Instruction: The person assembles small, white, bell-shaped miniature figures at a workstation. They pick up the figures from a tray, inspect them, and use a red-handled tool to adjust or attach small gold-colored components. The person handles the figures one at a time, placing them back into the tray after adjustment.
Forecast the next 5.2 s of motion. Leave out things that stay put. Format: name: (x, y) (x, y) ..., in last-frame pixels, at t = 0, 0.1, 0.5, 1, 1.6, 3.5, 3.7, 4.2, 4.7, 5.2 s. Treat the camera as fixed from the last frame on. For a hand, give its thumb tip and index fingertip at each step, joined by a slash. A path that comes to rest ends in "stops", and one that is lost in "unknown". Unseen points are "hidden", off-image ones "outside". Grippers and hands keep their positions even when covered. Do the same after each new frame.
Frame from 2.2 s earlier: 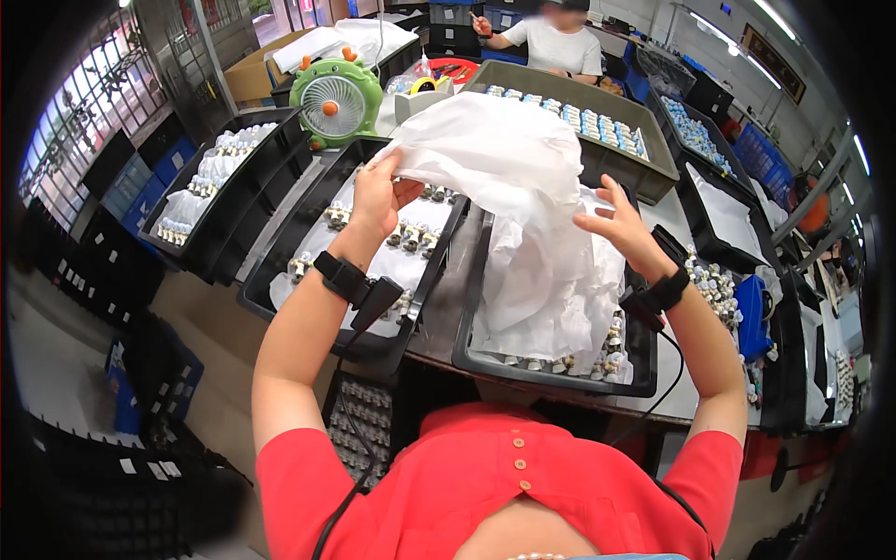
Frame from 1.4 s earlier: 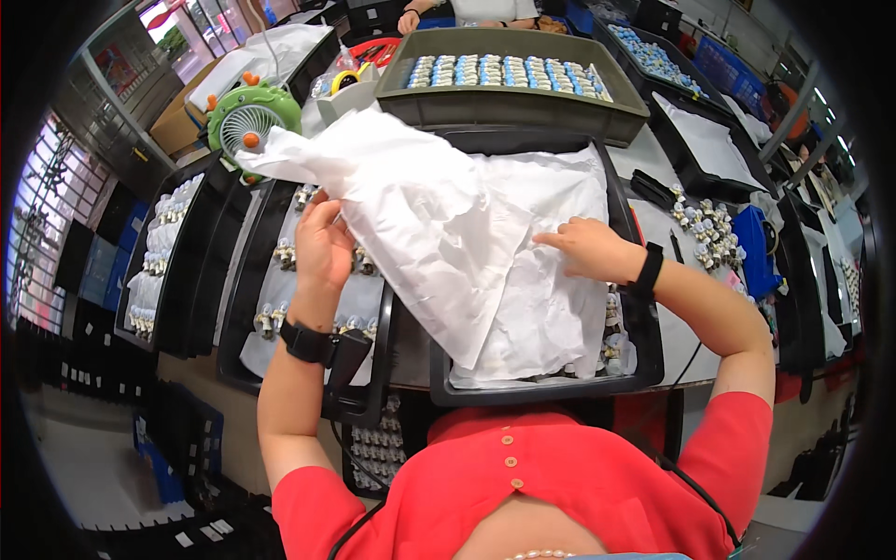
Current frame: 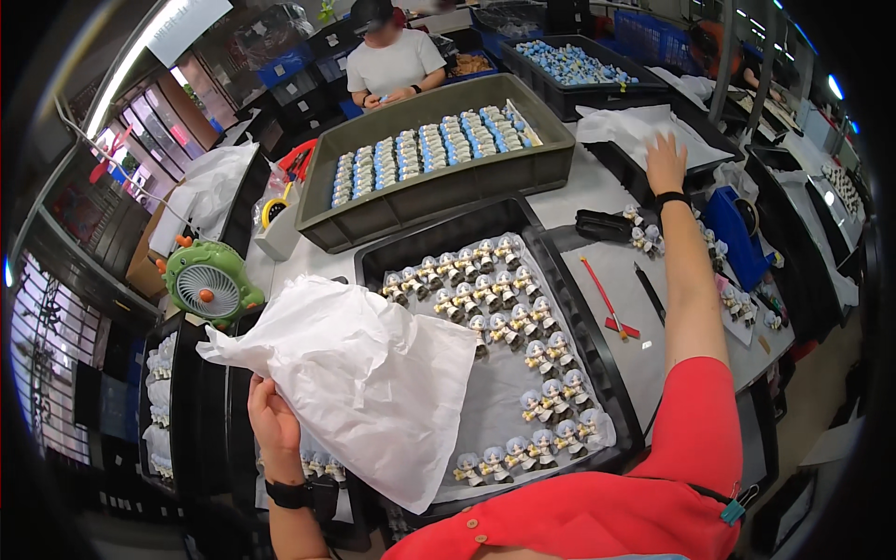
large white paper sheet: (361, 375) (359, 376) (368, 366) (313, 383) (321, 406) (226, 443) (268, 454) (288, 487) (305, 470) (285, 484)
left hand: (271, 382)/(267, 356) (270, 385)/(265, 359) (275, 368)/(287, 351) (230, 406)/(238, 371) (244, 412)/(246, 406) (164, 524)/(166, 519) (235, 541)/(232, 537) (224, 559)/(212, 549) (253, 541)/(219, 510) (218, 503)/(210, 473)
right hand: (651, 154)/(648, 144) (649, 164)/(658, 156) (606, 110)/(607, 100) (378, 320)/(380, 298) (384, 356)/(395, 346) (225, 267)/(224, 225) (274, 325)/(248, 290) (317, 348)/(337, 336) (306, 375)/(310, 329) (302, 373)/(273, 366)

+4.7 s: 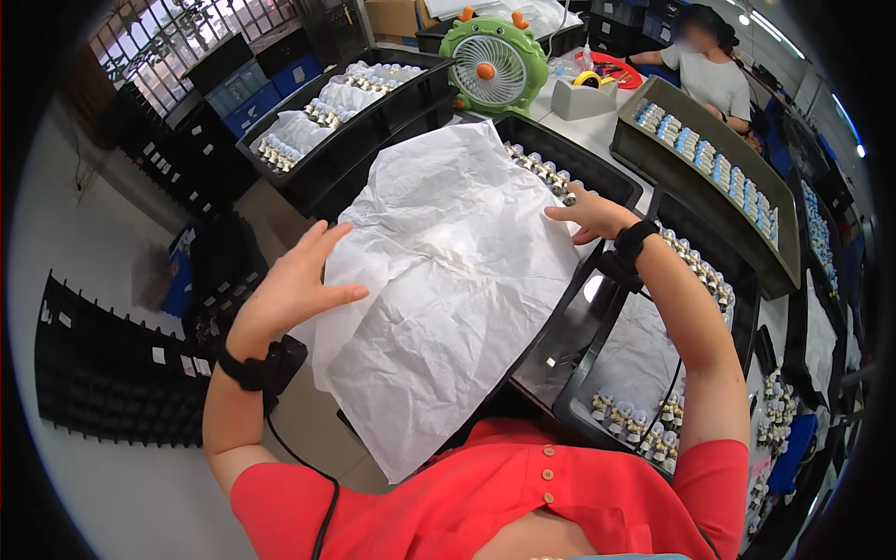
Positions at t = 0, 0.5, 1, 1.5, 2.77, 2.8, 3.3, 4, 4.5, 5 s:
large white paper sheet: (437, 273) (432, 268) (453, 272) (463, 265) (500, 243) (500, 243) (501, 244) (503, 251) (497, 262) (481, 265)
left hand: (348, 288)/(345, 229) (336, 222)/(356, 190) (507, 204)/(490, 163) (520, 200)/(503, 153) (504, 138)/(511, 125) (508, 141)/(517, 128) (510, 146)/(517, 141) (541, 163)/(520, 121) (550, 182)/(518, 145) (536, 209)/(526, 173)
right hand: (547, 213)/(567, 186) (557, 209)/(537, 179) (554, 177)/(562, 147) (605, 173)/(608, 172) (646, 195)/(645, 188) (646, 195)/(646, 188) (651, 196)/(653, 193) (631, 196)/(650, 189) (582, 249)/(591, 206) (566, 261)/(566, 216)

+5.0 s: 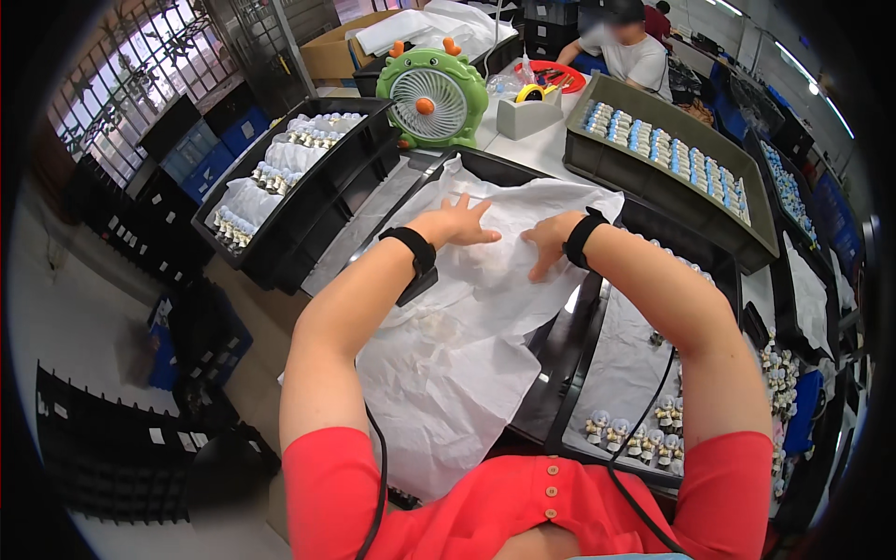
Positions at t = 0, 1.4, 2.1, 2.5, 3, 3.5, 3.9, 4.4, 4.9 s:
small white and gold figurine: (661, 331) (661, 331) (655, 312) (629, 320) (623, 321) (620, 320) (619, 321) (632, 321) (635, 322)
left hand: (497, 240)/(482, 203) (538, 259)/(546, 233) (621, 327)/(625, 296) (628, 331)/(625, 284) (619, 338)/(626, 292) (617, 337)/(621, 294) (617, 330)/(618, 294) (613, 312)/(612, 297) (621, 316)/(629, 310)
right hand: (537, 289)/(530, 239) (676, 321)/(675, 278) (648, 336)/(648, 273) (614, 357)/(645, 277) (609, 358)/(641, 280) (607, 360)/(641, 279) (607, 357)/(644, 274) (617, 354)/(659, 274) (611, 361)/(665, 275)

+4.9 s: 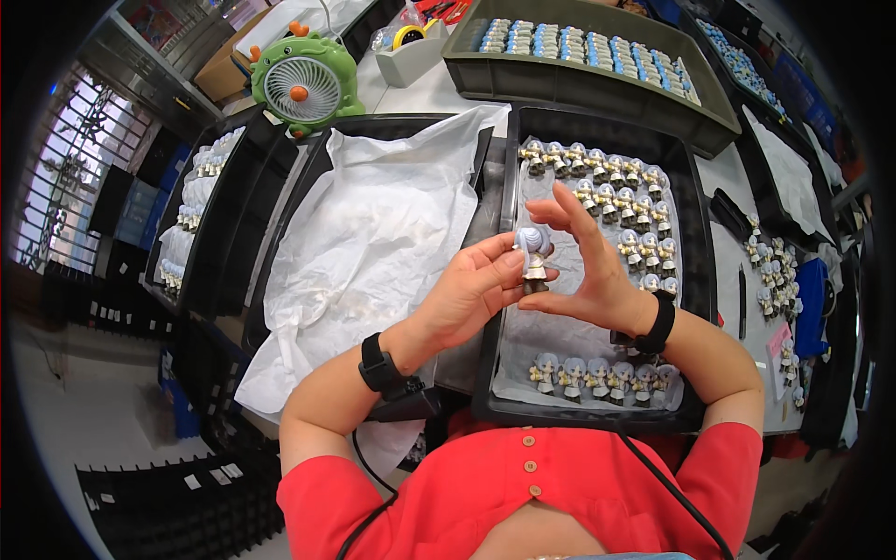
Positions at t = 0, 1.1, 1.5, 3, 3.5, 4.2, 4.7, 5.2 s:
large white paper sheet: (364, 260) (364, 260) (351, 272) (349, 253) (361, 260) (358, 267) (359, 283) (353, 295)
small white and gold figurine: (532, 256) (437, 180) hidden (454, 193) (458, 198) (460, 195) (436, 208) (436, 208)
left hand: (519, 251)/(541, 238) (449, 183)/(430, 172) (454, 200)/(455, 180) (438, 125)/(436, 125) (468, 196)/(468, 173) (462, 196)/(463, 168) (361, 283)/(364, 238) (291, 358)/(257, 304)
right hand: (528, 303)/(556, 188) (534, 276)/(533, 199) (541, 269)/(534, 203) (464, 140)/(459, 112) (491, 125)/(485, 121) (485, 120)/(481, 102) (565, 180)/(560, 160) (439, 353)/(386, 344)

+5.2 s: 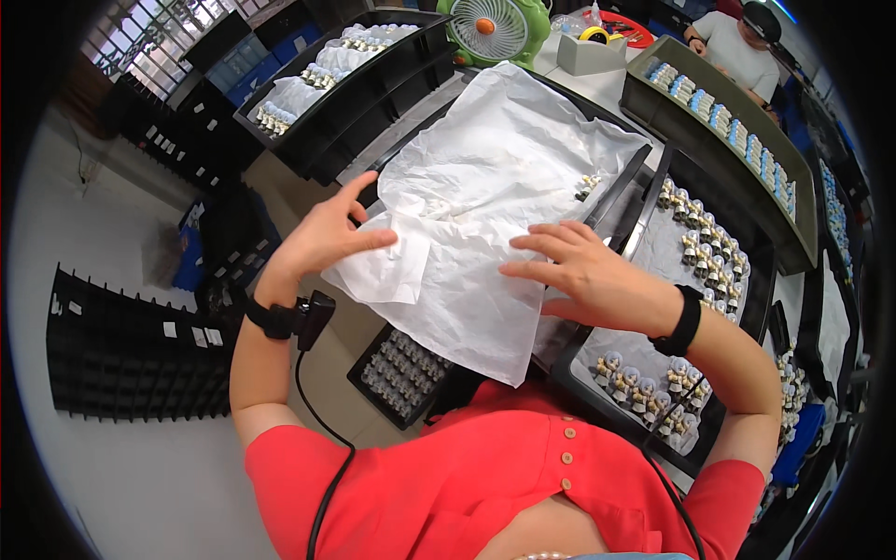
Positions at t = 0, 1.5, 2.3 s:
large white paper sheet: (476, 217) (478, 213) (496, 214)
left hand: (386, 243)/(371, 178) (455, 185)/(451, 165) (527, 156)/(531, 119)
right hand: (547, 303)/(512, 270) (487, 313)/(496, 294) (698, 245)/(695, 219)

